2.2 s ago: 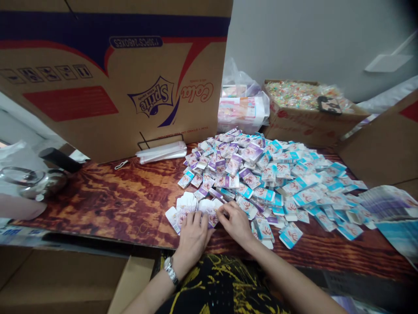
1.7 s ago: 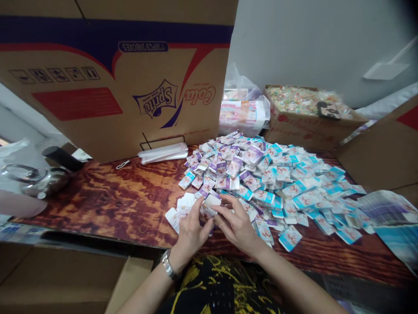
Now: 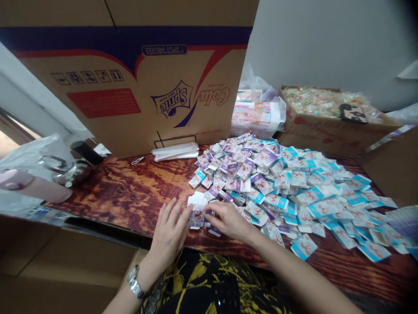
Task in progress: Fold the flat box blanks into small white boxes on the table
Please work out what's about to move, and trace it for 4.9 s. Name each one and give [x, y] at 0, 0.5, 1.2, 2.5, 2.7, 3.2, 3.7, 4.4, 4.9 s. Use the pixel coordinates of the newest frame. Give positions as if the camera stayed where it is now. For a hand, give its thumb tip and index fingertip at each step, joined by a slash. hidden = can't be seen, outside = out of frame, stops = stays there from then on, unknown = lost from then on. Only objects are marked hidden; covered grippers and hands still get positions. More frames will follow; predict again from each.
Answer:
small white and purple box: [197, 214] [208, 209] [215, 211] hidden hidden hidden hidden hidden hidden
left hand: [185, 223]/[190, 206] [211, 211]/[202, 198] [214, 223]/[215, 208] [216, 229]/[219, 222] [214, 229]/[216, 226] [218, 219]/[214, 199] [218, 220]/[219, 208] [213, 217]/[208, 196] [212, 216]/[207, 194]
right hand: [207, 214]/[202, 212] [218, 226]/[210, 217] [224, 220]/[219, 218] [223, 210]/[219, 200] [221, 219]/[220, 210] [223, 207]/[221, 211] [229, 206]/[222, 200] [218, 216]/[208, 208] [220, 216]/[210, 201]

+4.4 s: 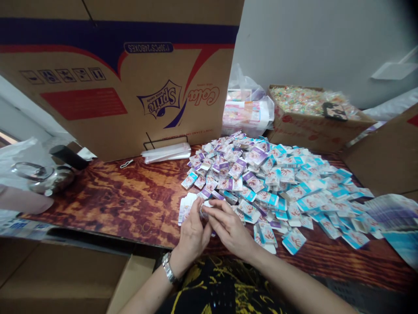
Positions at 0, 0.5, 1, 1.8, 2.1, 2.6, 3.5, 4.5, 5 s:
left hand: [206, 218]/[200, 198] [205, 218]/[199, 196] [204, 219]/[202, 198] [206, 219]/[204, 201] [207, 221]/[206, 203] [202, 220]/[204, 201] [206, 229]/[211, 225] [210, 224]/[213, 212] [208, 220]/[205, 198]
right hand: [211, 218]/[200, 210] [212, 218]/[202, 203] [212, 219]/[203, 204] [214, 214]/[207, 205] [214, 212]/[206, 207] [211, 220]/[205, 211] [215, 217]/[212, 214] [219, 207]/[213, 206] [216, 219]/[204, 208]

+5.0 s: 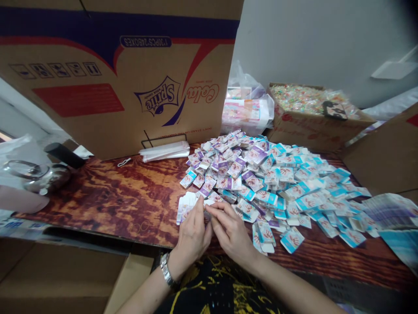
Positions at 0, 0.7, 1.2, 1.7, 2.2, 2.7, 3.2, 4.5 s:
left hand: [207, 219]/[204, 198] [209, 229]/[211, 221] [213, 229]/[210, 207] [208, 220]/[203, 201] [210, 224]/[207, 204] [209, 221]/[201, 197] [210, 231]/[212, 217] [207, 225]/[209, 213]
right hand: [215, 219]/[203, 207] [216, 212]/[213, 204] [215, 210]/[215, 212] [220, 217]/[213, 209] [214, 209]/[211, 207] [210, 217]/[203, 212] [216, 216]/[212, 205] [218, 207]/[211, 204]

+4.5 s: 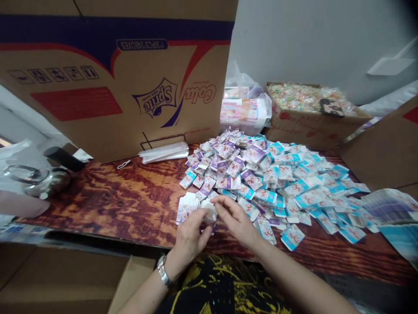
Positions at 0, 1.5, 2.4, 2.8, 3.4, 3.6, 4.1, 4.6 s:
left hand: [207, 224]/[208, 212] [205, 228]/[211, 219] [210, 221]/[206, 207] [210, 221]/[208, 210] [205, 220]/[202, 198] [201, 219]/[197, 196] [210, 230]/[212, 221] [213, 227]/[209, 209]
right hand: [217, 206]/[211, 203] [213, 216]/[212, 209] [220, 208]/[212, 203] [218, 203]/[211, 206] [212, 213]/[202, 209] [209, 219]/[201, 205] [215, 201]/[212, 193] [215, 209]/[215, 210]

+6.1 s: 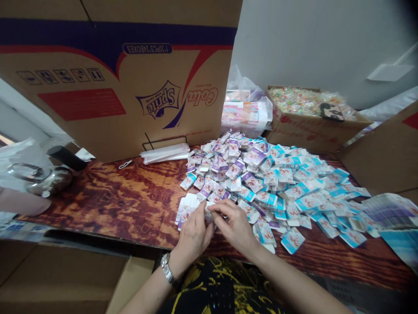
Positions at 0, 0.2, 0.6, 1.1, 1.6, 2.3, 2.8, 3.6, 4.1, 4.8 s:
small white and purple box: [209, 215] [206, 217] [229, 151] [229, 155] stops
small white and purple box: hidden hidden hidden hidden hidden hidden hidden [208, 213] [212, 205] [209, 216]
left hand: [208, 221]/[206, 201] [205, 220]/[204, 199] [209, 223]/[208, 206] [207, 230]/[210, 228] [209, 220]/[204, 204] [210, 225]/[208, 206] [207, 224]/[203, 202] [206, 231]/[213, 224] [210, 221]/[206, 202] [209, 224]/[210, 210]
right hand: [214, 212]/[206, 211] [213, 219]/[202, 210] [235, 165]/[240, 152] [215, 219]/[214, 215] [219, 211]/[216, 206] [216, 210]/[212, 209] [213, 222]/[204, 214] [215, 220]/[214, 215] [212, 209]/[212, 214] [215, 208]/[209, 207]

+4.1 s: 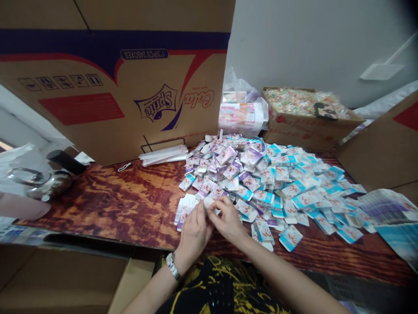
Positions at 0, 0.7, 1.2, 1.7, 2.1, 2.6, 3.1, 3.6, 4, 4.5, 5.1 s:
small white and purple box: [210, 204] [207, 215] [203, 214] hidden hidden hidden hidden hidden hidden hidden hidden
left hand: [209, 220]/[205, 201] [207, 223]/[208, 209] [205, 220]/[199, 200] [209, 231]/[210, 221] [203, 230]/[208, 224] [208, 231]/[207, 210] [207, 221]/[200, 203] [201, 219]/[203, 203] [202, 215]/[201, 196] [205, 218]/[200, 201] [207, 220]/[201, 201]
right hand: [210, 208]/[211, 213] [213, 206]/[208, 206] [209, 218]/[200, 210] [213, 199]/[208, 187] [212, 221]/[211, 220] [212, 213]/[212, 214] [216, 217]/[213, 210] [208, 216]/[208, 216] [208, 214]/[207, 214] [213, 218]/[205, 210] [210, 209]/[206, 208]

